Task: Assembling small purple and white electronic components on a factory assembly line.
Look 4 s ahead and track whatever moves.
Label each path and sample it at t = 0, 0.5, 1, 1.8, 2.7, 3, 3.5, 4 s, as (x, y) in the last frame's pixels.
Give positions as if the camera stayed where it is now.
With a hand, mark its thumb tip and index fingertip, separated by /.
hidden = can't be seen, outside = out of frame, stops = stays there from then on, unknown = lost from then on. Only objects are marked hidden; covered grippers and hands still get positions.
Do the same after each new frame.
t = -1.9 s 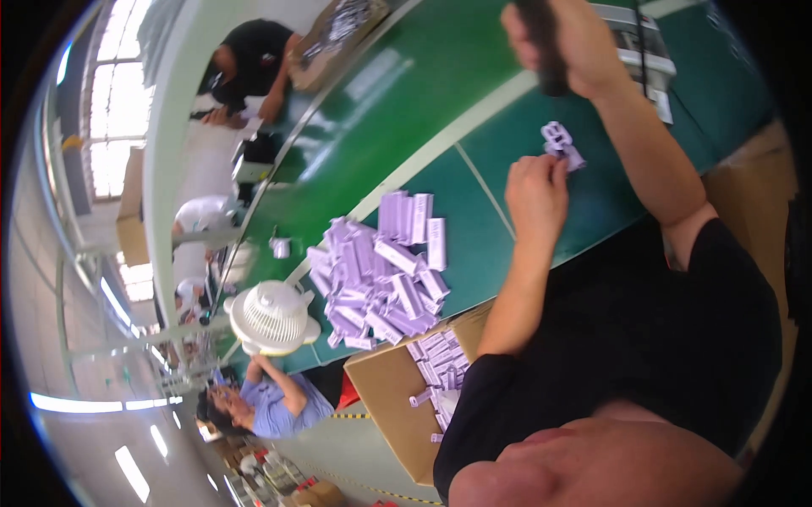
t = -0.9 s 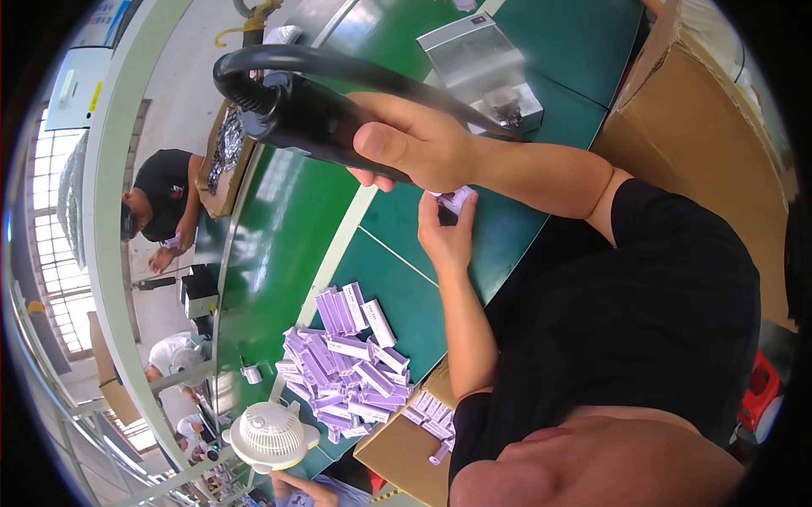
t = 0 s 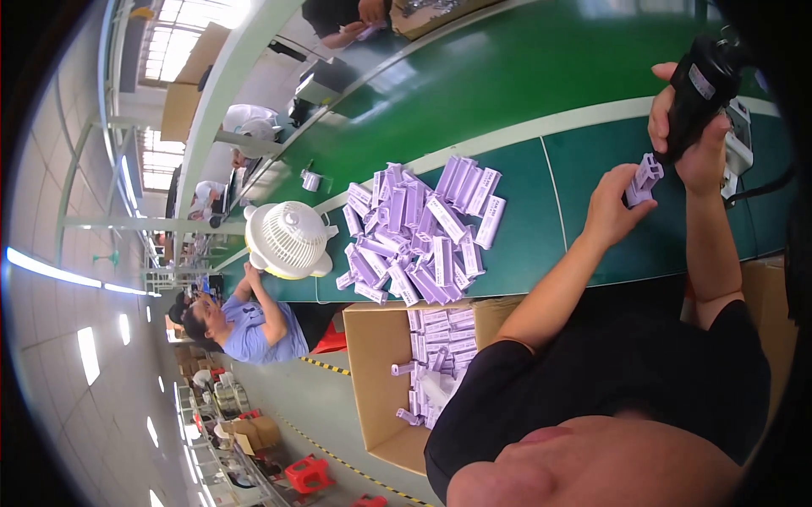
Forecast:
black electric screwdriver: (698, 91) (759, 165) (784, 215) (780, 185) stops
purple fan head and handle assembly: (643, 181) (645, 187) (609, 125) (544, 67) (522, 68) stops
purple plastic handle shell: (482, 191) (482, 191) (482, 191) (482, 191) (482, 191) (499, 179) (492, 192) (546, 145)
left hand: (650, 207)/(638, 168) (648, 210)/(640, 164) (614, 158)/(590, 121) (560, 87)/(519, 72) (538, 136)/(512, 119) (545, 135)/(528, 111) (543, 174)/(533, 144) (547, 134)/(533, 115)

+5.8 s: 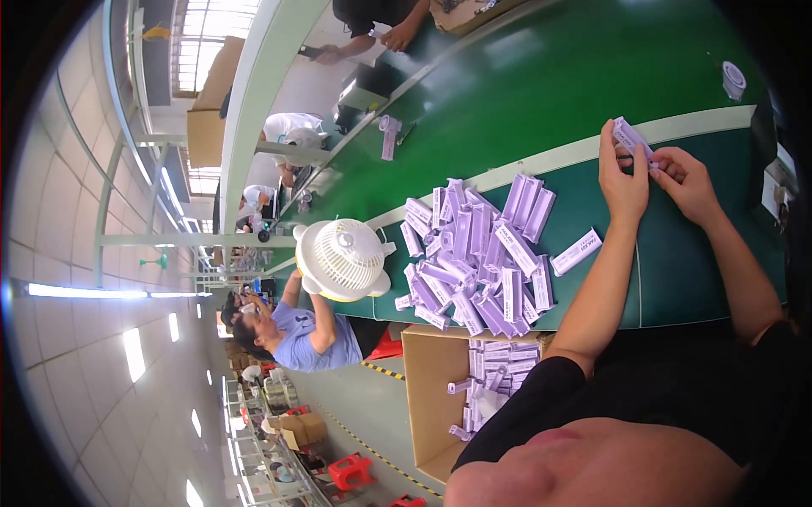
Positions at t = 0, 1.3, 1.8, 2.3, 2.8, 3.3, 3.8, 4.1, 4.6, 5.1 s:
purple plastic handle shell: (633, 143) (606, 137) (599, 138) (592, 142) (632, 172) (628, 189) stops
round purple motor housing with wires: (733, 81) (733, 81) (671, 82) (663, 83) (675, 153) (678, 163) (678, 163) (677, 161) (673, 160) (676, 172)
left hand: (637, 147)/(609, 118) (597, 134)/(582, 122) (592, 134)/(574, 123) (588, 140)/(570, 126) (664, 177)/(639, 132) (657, 188)/(636, 137) (648, 177)/(632, 128) (645, 174)/(627, 127) (645, 177)/(626, 129) (644, 179)/(631, 133)
right hand: (656, 171)/(654, 157) (683, 70)/(696, 47) (668, 89)/(673, 73) (654, 90)/(661, 71) (685, 146)/(657, 137) (688, 167)/(674, 133) (678, 182)/(681, 151) (681, 180)/(684, 155) (679, 177)/(677, 151) (670, 189)/(669, 145)

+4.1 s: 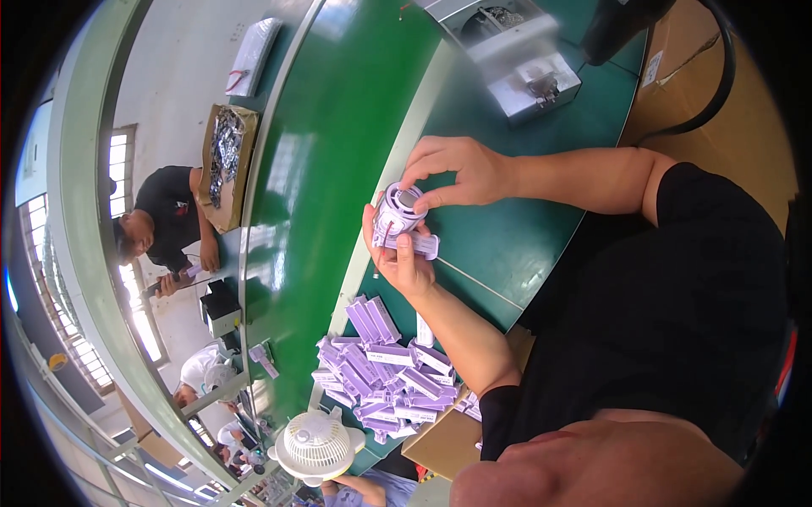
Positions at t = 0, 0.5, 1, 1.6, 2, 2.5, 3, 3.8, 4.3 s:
purple plastic handle shell: (414, 245) (410, 245) (414, 247) (412, 220) (405, 221) (410, 223) (386, 247) (391, 243) (423, 217)
round purple motor housing with wires: (401, 209) (400, 210) (410, 216) (430, 196) (430, 202) (427, 196) (438, 199) (436, 206) (451, 208)
left hand: (401, 233)/(365, 206) (405, 233)/(368, 206) (403, 239)/(373, 206) (432, 200)/(399, 195) (413, 205)/(399, 198) (430, 200)/(393, 196) (348, 252)/(351, 228) (356, 265)/(352, 246) (409, 223)/(388, 207)
right hand: (423, 210)/(409, 188) (423, 206)/(404, 188) (427, 220)/(396, 190) (426, 198)/(403, 186) (426, 201)/(413, 190) (424, 195)/(407, 184) (428, 209)/(422, 205) (428, 223)/(428, 217) (464, 219)/(424, 191)

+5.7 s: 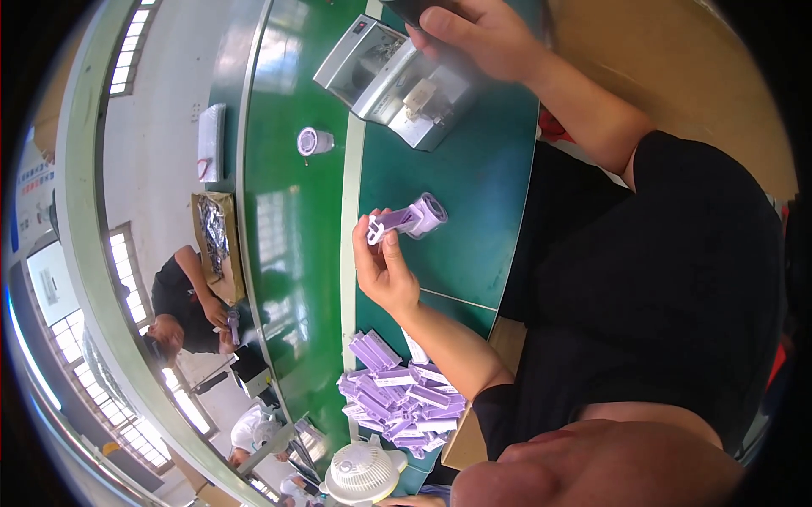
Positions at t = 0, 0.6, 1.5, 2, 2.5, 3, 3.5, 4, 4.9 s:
black electric screwdriver: (425, 15) (367, 15) (172, 178) (169, 265) (255, 255) (270, 269) (262, 140) outside (446, 33)
purple plastic handle shell: (392, 223) (396, 226) (397, 235) (400, 240) (403, 248) (388, 249) (375, 250) (271, 257) (263, 269)
round purple motor housing with wires: (426, 213) (428, 223) (426, 242) (428, 246) (422, 252) (419, 253) (407, 246) (296, 249) (277, 280)
round purple motor housing with wires: (315, 141) (315, 141) (315, 141) (315, 141) (315, 141) (315, 141) (315, 141) (315, 141) (410, 222)
left hand: (389, 231)/(365, 215) (391, 231)/(369, 211) (384, 233)/(377, 199) (385, 233)/(388, 198) (384, 240)/(390, 208) (384, 240)/(389, 211) (367, 247)/(360, 226) (261, 258)/(256, 257) (437, 225)/(392, 204)
right hand: (420, 22)/(394, 13) outside/(318, 25) (78, 137)/(155, 198) (175, 310)/(212, 285) (269, 290)/(272, 273) (295, 299)/(292, 279) outside/(154, 157) outside (422, 207)/(389, 182)

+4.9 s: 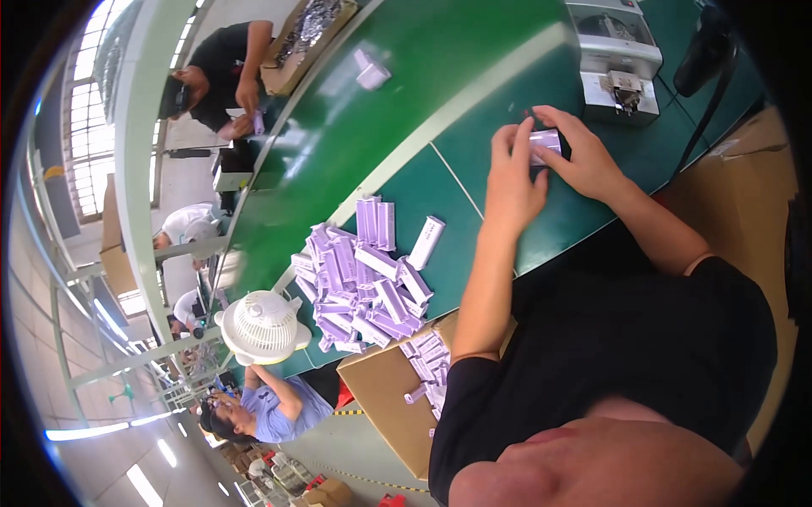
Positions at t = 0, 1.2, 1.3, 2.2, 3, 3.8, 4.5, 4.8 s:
purple plastic handle shell: (426, 242) (528, 191) (529, 191) (524, 219) (530, 222) (525, 223) (512, 205) (518, 189)
round purple motor housing with wires: (544, 147) (540, 180) (540, 179) (528, 191) (521, 197) (521, 188) (521, 169) (525, 167)
left hand: (539, 171)/(527, 123) (545, 204)/(529, 158) (545, 203)/(529, 159) (533, 210)/(506, 164) (537, 215)/(510, 158) (528, 186)/(508, 171) (528, 187)/(501, 154) (537, 182)/(507, 162)
right hand: (545, 147)/(542, 106) (562, 183)/(562, 155) (563, 182)/(562, 156) (571, 187)/(564, 164) (556, 206)/(540, 162) (543, 184)/(533, 156) (556, 183)/(544, 153) (553, 183)/(544, 150)

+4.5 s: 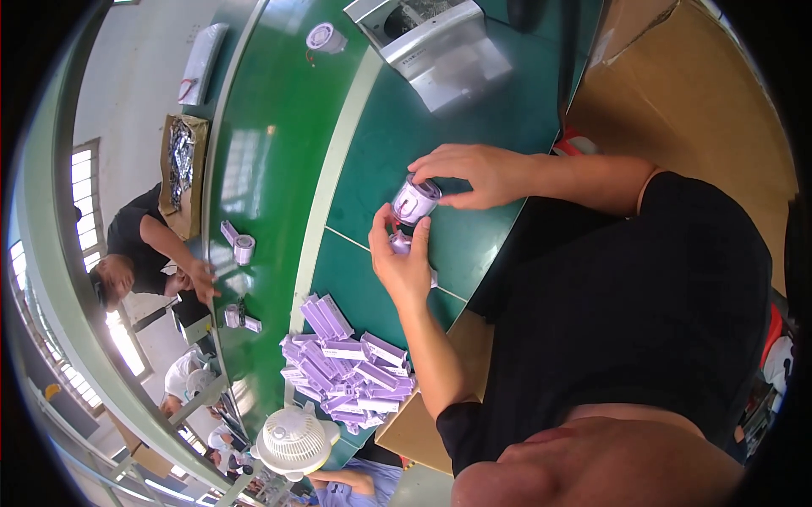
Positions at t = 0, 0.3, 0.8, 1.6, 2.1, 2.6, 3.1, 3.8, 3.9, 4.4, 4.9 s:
purple plastic handle shell: (414, 257) (410, 240) (396, 267) (364, 250) (377, 251) (367, 247) (381, 237) (402, 215) (401, 213) (398, 205) (397, 208)
round purple motor housing with wires: (415, 200) (417, 196) (411, 201) (415, 198) (414, 200) (418, 204) (424, 208) (432, 201) stops
left hand: (426, 219)/(386, 204) (432, 211)/(395, 208) (400, 247)/(366, 229) (343, 270)/(343, 255) (358, 270)/(355, 256) (350, 271)/(334, 267) (371, 256)/(344, 253) (399, 228)/(386, 218) (399, 223)/(388, 214) (398, 212)/(387, 204) (396, 217)/(383, 211)
right hand: (448, 202)/(420, 182) (444, 205)/(417, 182) (418, 204)/(406, 199) (413, 206)/(415, 202) (413, 208)/(415, 204) (414, 214)/(416, 210) (429, 220)/(416, 208) (444, 202)/(425, 168) (464, 169)/(459, 140) outside outside

